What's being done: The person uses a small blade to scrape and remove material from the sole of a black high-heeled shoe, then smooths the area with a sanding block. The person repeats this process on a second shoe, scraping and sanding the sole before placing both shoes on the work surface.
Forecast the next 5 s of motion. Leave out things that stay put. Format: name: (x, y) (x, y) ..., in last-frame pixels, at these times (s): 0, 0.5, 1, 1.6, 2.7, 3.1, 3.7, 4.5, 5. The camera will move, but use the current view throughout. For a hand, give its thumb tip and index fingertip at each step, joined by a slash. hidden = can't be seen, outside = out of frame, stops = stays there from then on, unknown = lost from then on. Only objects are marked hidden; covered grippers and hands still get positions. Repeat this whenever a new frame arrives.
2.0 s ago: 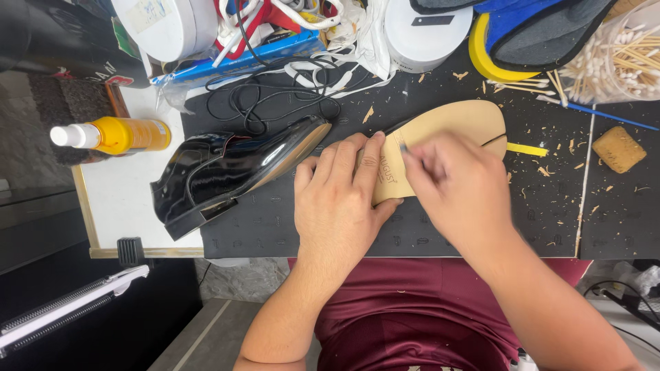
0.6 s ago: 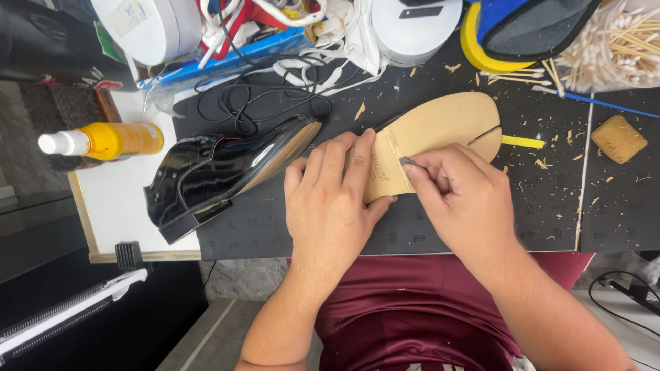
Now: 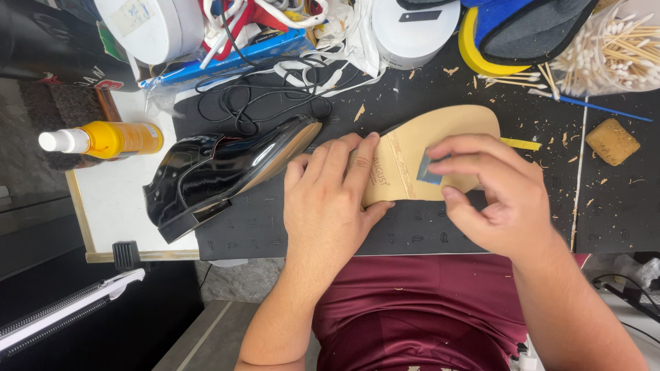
small grey piece of sandpaper: (428, 170) (413, 184) (408, 177) (402, 169) (403, 177) (395, 156) (403, 182) (396, 163) (400, 170)
right hand: (448, 187)/(443, 170) (414, 191)/(422, 165) (409, 178)/(418, 161) (406, 169)/(414, 162) (405, 174)/(414, 173) (400, 155)/(408, 152) (404, 176)/(415, 179) (400, 160)/(409, 156) (403, 168)/(413, 168)

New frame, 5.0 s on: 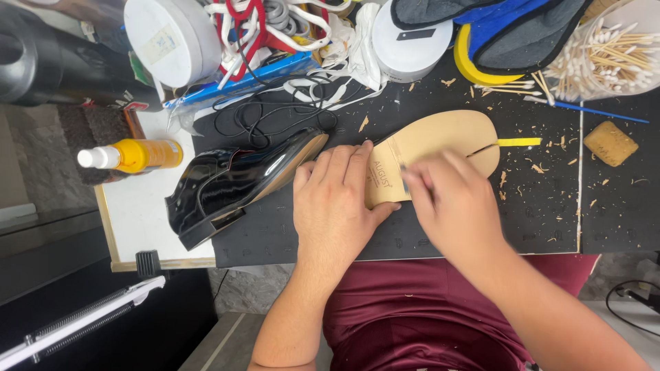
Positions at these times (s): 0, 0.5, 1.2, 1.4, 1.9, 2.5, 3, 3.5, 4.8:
black patent split-toe shoe with tan sole: (404, 165) (404, 164) (407, 167) (407, 168) (411, 170) (417, 187) (418, 194) (414, 191) (402, 184)
small grey piece of sandpaper: (404, 177) (403, 173) (427, 222) (475, 231) (510, 204) (529, 181) (524, 179) (493, 182) (401, 193)
left hand: (393, 211)/(366, 142) (394, 211)/(367, 142) (396, 211)/(373, 138) (411, 216)/(375, 138) (411, 190)/(389, 134) (383, 232)/(403, 142) (383, 236)/(397, 154) (381, 235)/(397, 147) (378, 222)/(383, 142)
right hand: (408, 176)/(417, 176) (406, 171)/(419, 174) (432, 224)/(438, 221) (479, 228)/(484, 224) (520, 201)/(533, 197) (535, 194)/(547, 177) (532, 195)/(545, 179) (495, 194)/(500, 183) (421, 216)/(405, 204)

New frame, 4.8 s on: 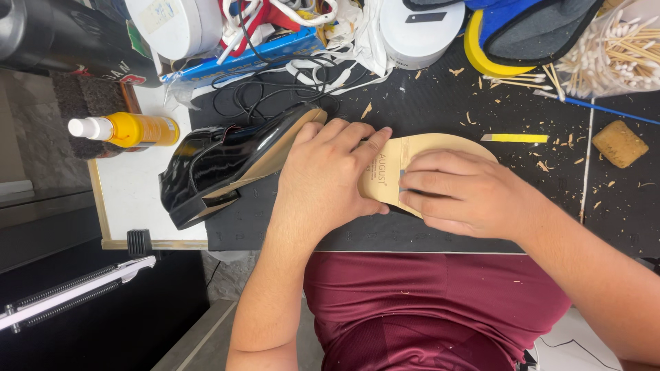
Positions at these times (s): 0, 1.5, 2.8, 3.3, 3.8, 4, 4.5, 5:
right hand: (422, 207)/(406, 194) (425, 209)/(407, 200) (423, 205)/(403, 189) (417, 217)/(401, 202) (422, 178)/(406, 167) (424, 207)/(404, 196) (420, 197)/(406, 185) (430, 185)/(412, 168)

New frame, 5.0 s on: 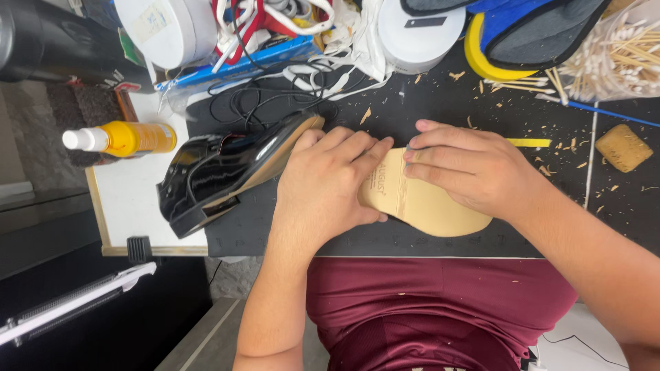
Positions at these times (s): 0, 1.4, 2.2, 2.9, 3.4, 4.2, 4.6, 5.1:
black patent split-toe shoe with tan sole: (402, 184) (402, 185) (399, 187) (401, 181) (389, 194) (417, 158) (404, 175) (401, 166)
small grey piece of sandpaper: hidden hidden (470, 182) (465, 188) (509, 180) (467, 190) (465, 178) (454, 172)
left hand: (375, 219)/(388, 141) (375, 219)/(389, 143) (378, 223)/(385, 138) (382, 145)/(378, 138) (354, 231)/(334, 161) (394, 249)/(335, 211) (393, 209)/(365, 176) (297, 213)/(252, 182)
right hand: (431, 190)/(413, 173) (423, 202)/(413, 192) (477, 186)/(474, 166) (471, 201)/(473, 189) (519, 173)/(522, 170) (420, 212)/(455, 154) (439, 193)/(457, 175) (419, 181)/(449, 168)

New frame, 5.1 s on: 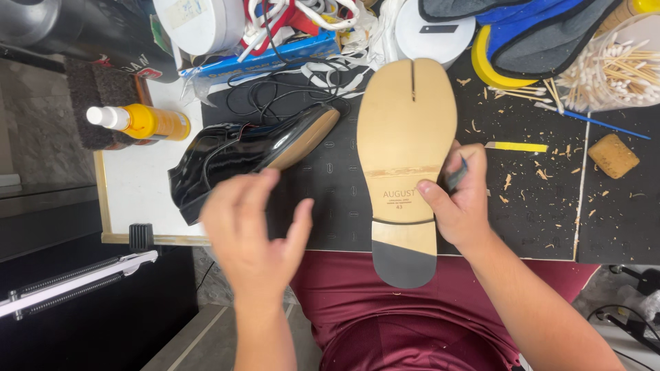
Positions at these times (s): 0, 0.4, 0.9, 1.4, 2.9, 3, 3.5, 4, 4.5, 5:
black patent split-toe shoe with tan sole: (405, 167) (433, 170) (516, 169) stops
black patent split-toe shoe with tan sole: (250, 159) (247, 144) (255, 157) (331, 163) (327, 159) (327, 157) (327, 156) stops
small grey piece of sandpaper: (456, 174) (491, 191) (582, 184) (542, 176) (335, 145) (336, 149) (334, 152) (344, 163) (337, 160) (334, 144)
left hand: (307, 205)/(268, 170) (265, 198)/(207, 141) (253, 189)/(210, 146) (321, 205)/(299, 141) (330, 202)/(298, 135) (329, 201)/(299, 134) stops
right hand: (422, 182)/(451, 170) (435, 190)/(488, 181) (508, 186)/(580, 186) (511, 177)/(524, 179) (331, 147)/(336, 127) (333, 150)/(342, 138) (333, 152)/(335, 136) (343, 161)/(347, 147) (338, 157)/(350, 152) (331, 137)/(344, 129)

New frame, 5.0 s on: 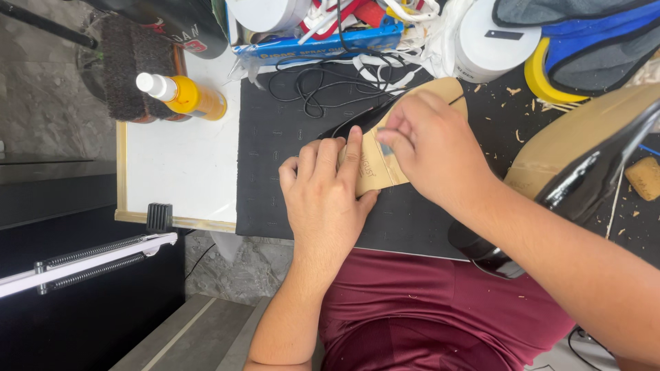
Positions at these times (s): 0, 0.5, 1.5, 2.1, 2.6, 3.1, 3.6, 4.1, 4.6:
black patent split-toe shoe with tan sole: (379, 149) (379, 149) (380, 152) (379, 151) (383, 155) (383, 184) (378, 173) (378, 168) (377, 166)
left hand: (372, 195)/(356, 130) (373, 195)/(356, 128) (373, 196)/(356, 129) (372, 196)/(355, 129) (372, 199)/(359, 129) (374, 226)/(361, 161) (372, 214)/(355, 148) (373, 211)/(354, 146) (374, 205)/(354, 141)
right hand: (383, 135)/(398, 129) (385, 147)/(392, 137) (380, 139)/(387, 131) (384, 156)/(390, 149) (387, 165)/(393, 160) (384, 168)/(389, 160) (390, 183)/(393, 177) (396, 196)/(399, 190) (406, 223)/(411, 218)

